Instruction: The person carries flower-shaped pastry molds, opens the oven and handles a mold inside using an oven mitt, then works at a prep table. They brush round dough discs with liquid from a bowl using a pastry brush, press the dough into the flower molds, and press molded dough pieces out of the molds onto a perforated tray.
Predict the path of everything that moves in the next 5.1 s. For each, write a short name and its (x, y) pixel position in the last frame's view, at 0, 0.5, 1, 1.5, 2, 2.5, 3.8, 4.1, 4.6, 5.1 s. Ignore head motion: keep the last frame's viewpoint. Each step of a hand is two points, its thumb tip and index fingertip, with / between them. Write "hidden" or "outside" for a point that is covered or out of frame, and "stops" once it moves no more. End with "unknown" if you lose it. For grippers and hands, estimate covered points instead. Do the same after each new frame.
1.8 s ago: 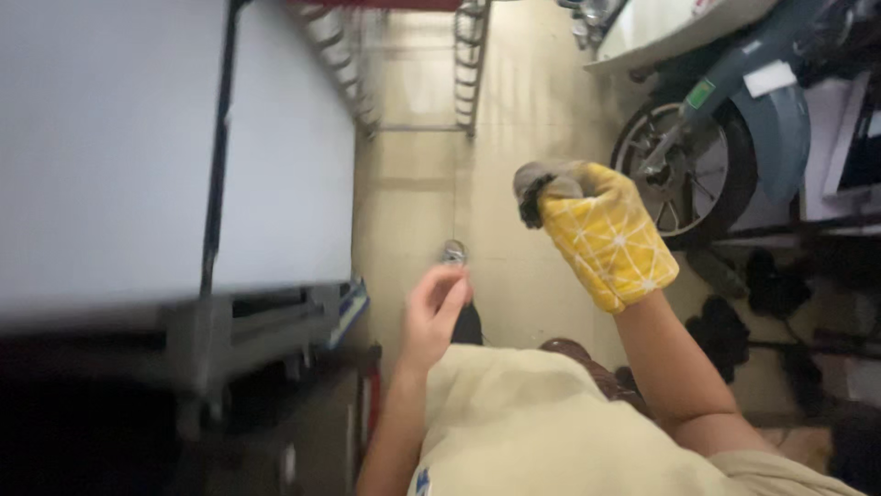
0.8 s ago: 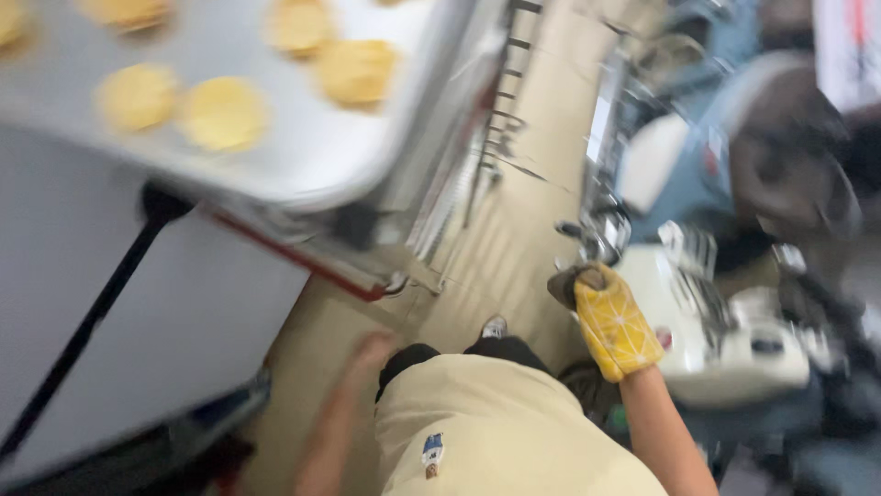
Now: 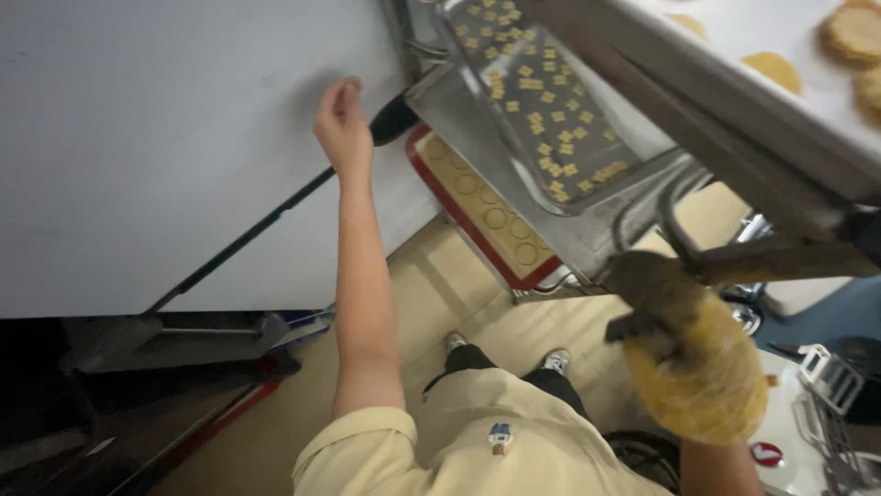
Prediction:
yellow oven mitt: (691, 351) (711, 323) (592, 296) (331, 132) (273, 131) (519, 320) (817, 128) (873, 25) outside outside
refrigerator door: (158, 131) (167, 156) (188, 194) outside outside outside hidden hidden hidden hidden
dark fluted pastry mold: (636, 331) (665, 302) (536, 287) (275, 146) (212, 98) hidden hidden hidden hidden hidden
left hand: (353, 87)/(359, 83) (346, 128)/(373, 107) (371, 280)/(383, 258) (366, 433)/(376, 412) (345, 490)/(354, 468) (351, 406)/(359, 388) (675, 135)/(662, 144) (715, 159)/(690, 170) outside outside
right hand: (665, 316)/(667, 287) (670, 279)/(666, 254) (541, 278)/(526, 265) (285, 130)/(277, 117) (241, 136)/(240, 122) (481, 320)/(474, 306) (807, 98)/(802, 92) (846, 4)/(833, 0) outside outside

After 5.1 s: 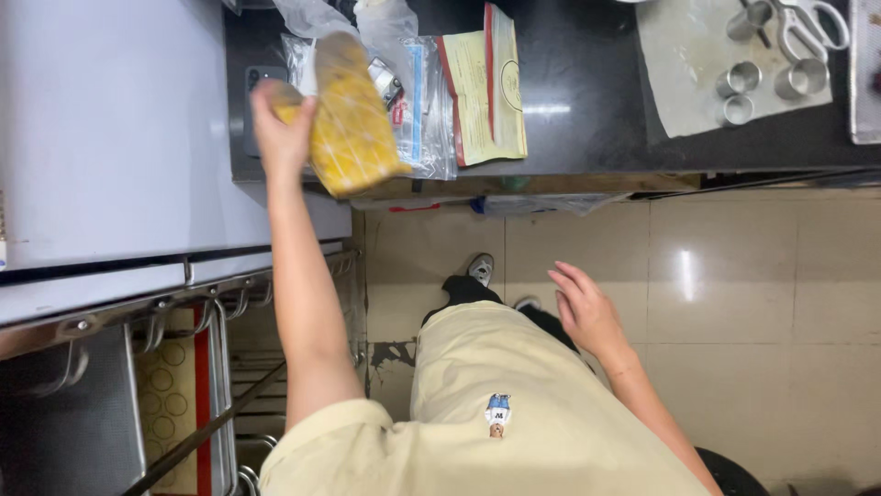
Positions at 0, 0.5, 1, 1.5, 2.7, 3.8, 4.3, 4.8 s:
large metal ring cutter: (804, 79) (804, 79) (804, 79) (804, 83) (810, 73) outside outside hidden
small metal ring cutter: (750, 19) (750, 19) (750, 19) (750, 19) (809, 63) outside outside hidden
medium metal ring cutter: (742, 77) (742, 77) (742, 77) (742, 77) (723, 111) (711, 122) outside hidden
small metal ring cutter: (736, 110) (736, 110) (736, 110) (736, 110) (718, 116) (706, 126) outside hidden
left hand: (321, 102)/(296, 85) (403, 116)/(383, 91) (525, 133)/(532, 122) (641, 146)/(631, 155) (708, 148)/(700, 107) (681, 161)/(682, 145) outside outside
right hand: (559, 296)/(550, 274) (624, 268)/(615, 252) (761, 145)/(759, 136) (769, 91)/(775, 88) (781, 99)/(780, 90) (829, 71)/(843, 56) outside outside

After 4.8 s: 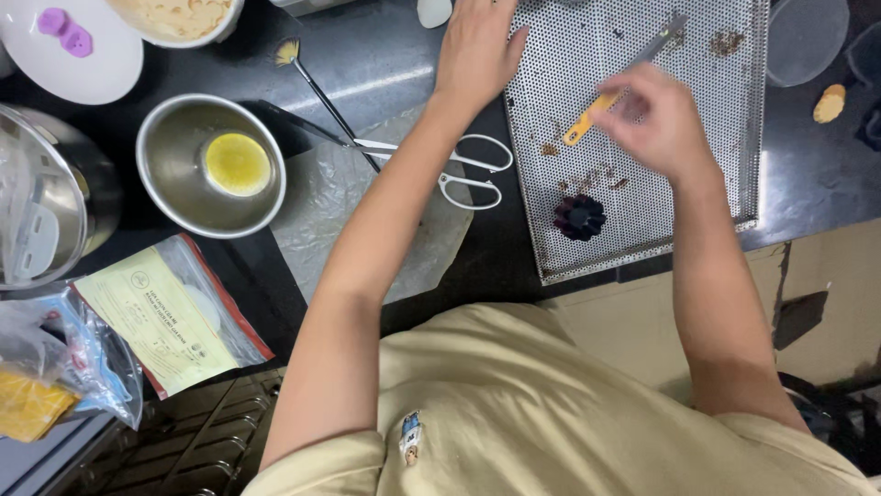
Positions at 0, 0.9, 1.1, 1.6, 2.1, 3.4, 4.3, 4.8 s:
red-edged zip bag with yellow label: (172, 314) (172, 314) (172, 314) (190, 293) (220, 269) (200, 287) (154, 317) (160, 315)
left hand: (525, 27)/outside (375, 276)/(372, 266) (308, 282)/(303, 274) (171, 335)/(160, 326) (274, 268)/(274, 269) (269, 280)/(267, 275) (221, 319)/(215, 324) (222, 312)/(215, 310)
right hand: (586, 129)/(597, 93) (558, 176)/(581, 134) (451, 198)/(455, 193) (329, 234)/(308, 235) (283, 244)/(291, 244) (287, 249)/(292, 254) (266, 292)/(258, 279) (260, 266)/(263, 258)

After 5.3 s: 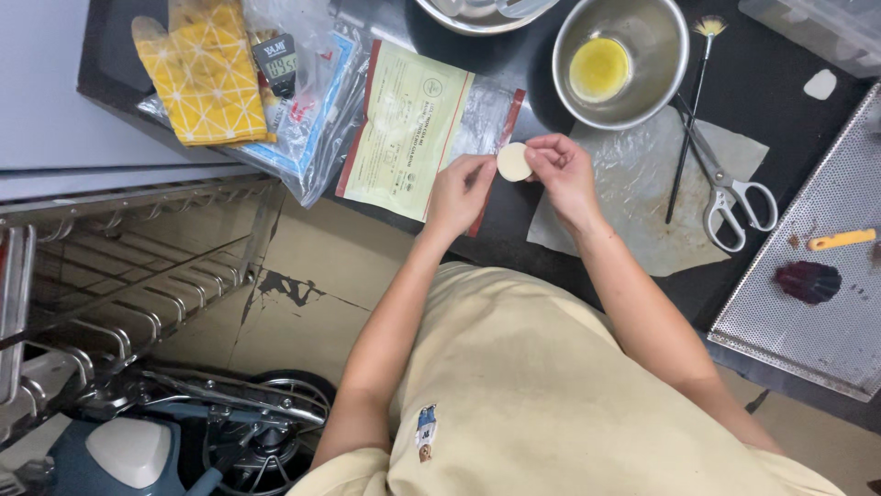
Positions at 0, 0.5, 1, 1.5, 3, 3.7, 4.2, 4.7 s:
round dough disc: (515, 161) (473, 138) stops
black flower mold: (809, 281) (809, 281) (809, 281) (785, 280) (644, 211) (641, 156) (641, 129) (641, 129)
red flower mold: hidden hidden hidden hidden (605, 199) (657, 167) (606, 218) (590, 153)
left hand: (494, 170)/(493, 162) (464, 145)/(457, 125) (561, 203)/(556, 189) (571, 260)/(583, 255) (587, 222)/(610, 181) (612, 180)/(627, 126) (588, 237)/(604, 201) (577, 172)/(588, 134)
right hand: (529, 150)/(528, 144) (665, 165)/(669, 166) (732, 210)/(756, 202) (737, 284)/(790, 274) (603, 221)/(638, 186) (635, 182)/(672, 154) (594, 246)/(617, 235) (648, 214)/(658, 212)

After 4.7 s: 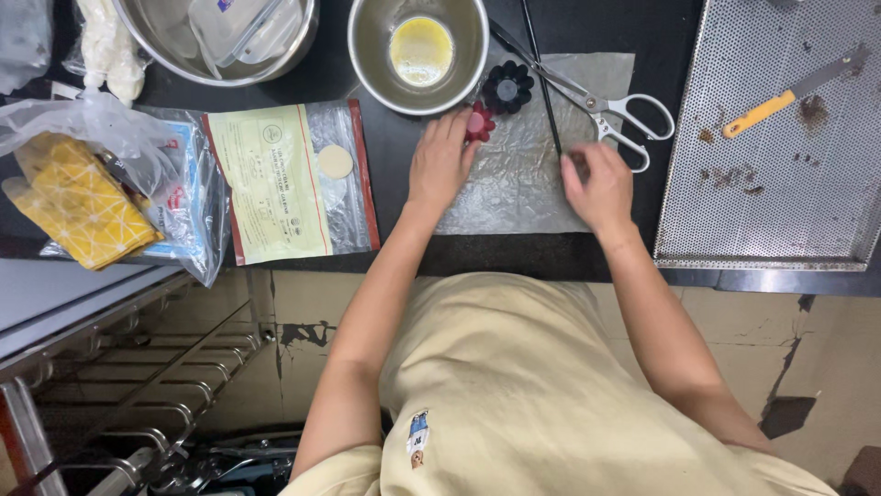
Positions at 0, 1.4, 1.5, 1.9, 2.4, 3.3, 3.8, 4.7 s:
white-handled scissors: (604, 110) (608, 94) (606, 93) (731, 141) (624, 136) (609, 143) stops
black-handled pastry brush: (542, 76) (542, 76) (542, 76) (542, 76) (542, 76) (620, 97) (747, 95) (435, 144)
left hand: (477, 146)/(469, 106) (541, 219)/(548, 205) (547, 218)/(562, 208) (566, 228)/(585, 214) (560, 239)/(574, 226) (353, 186)/(316, 148) (347, 168)/(340, 165) (348, 167)/(342, 168)
right hand: (563, 159)/(572, 154) (610, 151)/(631, 121) (607, 145)/(627, 119) (693, 176)/(717, 176) (606, 179)/(639, 161) (625, 101)/(611, 90) (739, 112)/(742, 98) (436, 159)/(434, 157)

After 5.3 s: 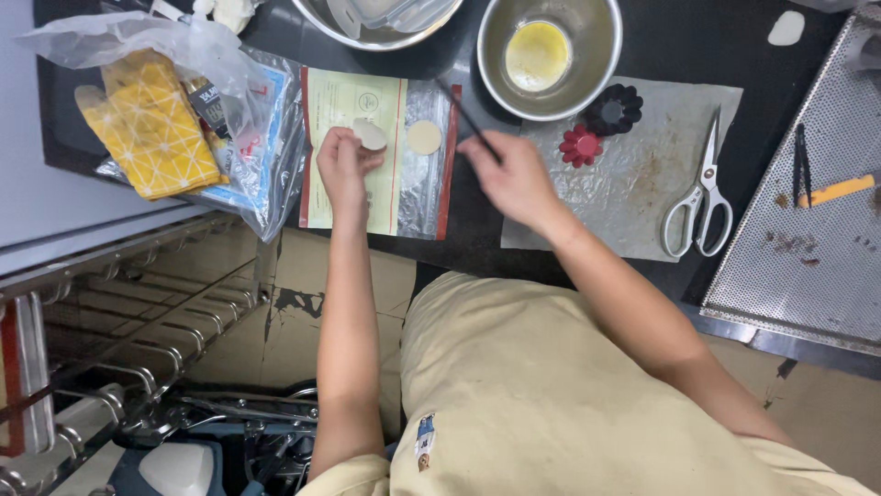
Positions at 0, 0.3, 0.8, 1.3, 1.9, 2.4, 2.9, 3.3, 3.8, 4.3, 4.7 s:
round dough disc: (369, 134) (560, 201) (545, 194) (544, 191) (541, 191) (541, 190) (542, 191) (542, 193) (541, 192) (544, 166) (546, 180)
black-handled pastry brush: (475, 128) (708, 64) (673, 70) (755, 179) (653, 220) (682, 224) (633, 248) (657, 265) (633, 250) (735, 234) (640, 112)
left hand: (352, 137)/(362, 141) (550, 197)/(552, 201) (531, 195)/(523, 196) (529, 191)/(516, 191) (525, 191)/(513, 192) (526, 191)/(513, 190) (524, 191)/(512, 190) (525, 189)/(512, 189) (523, 189)/(514, 185) (538, 183)/(532, 178) (530, 186)/(526, 181)
right hand: (470, 149)/(465, 145) (701, 36)/(665, 55) (658, 56)/(650, 65) (763, 162)/(761, 175) (641, 213)/(642, 215) (652, 207)/(650, 212) (626, 246)/(626, 238) (629, 257)/(626, 249) (631, 249)/(630, 243) (723, 224)/(716, 217) (629, 111)/(628, 103)

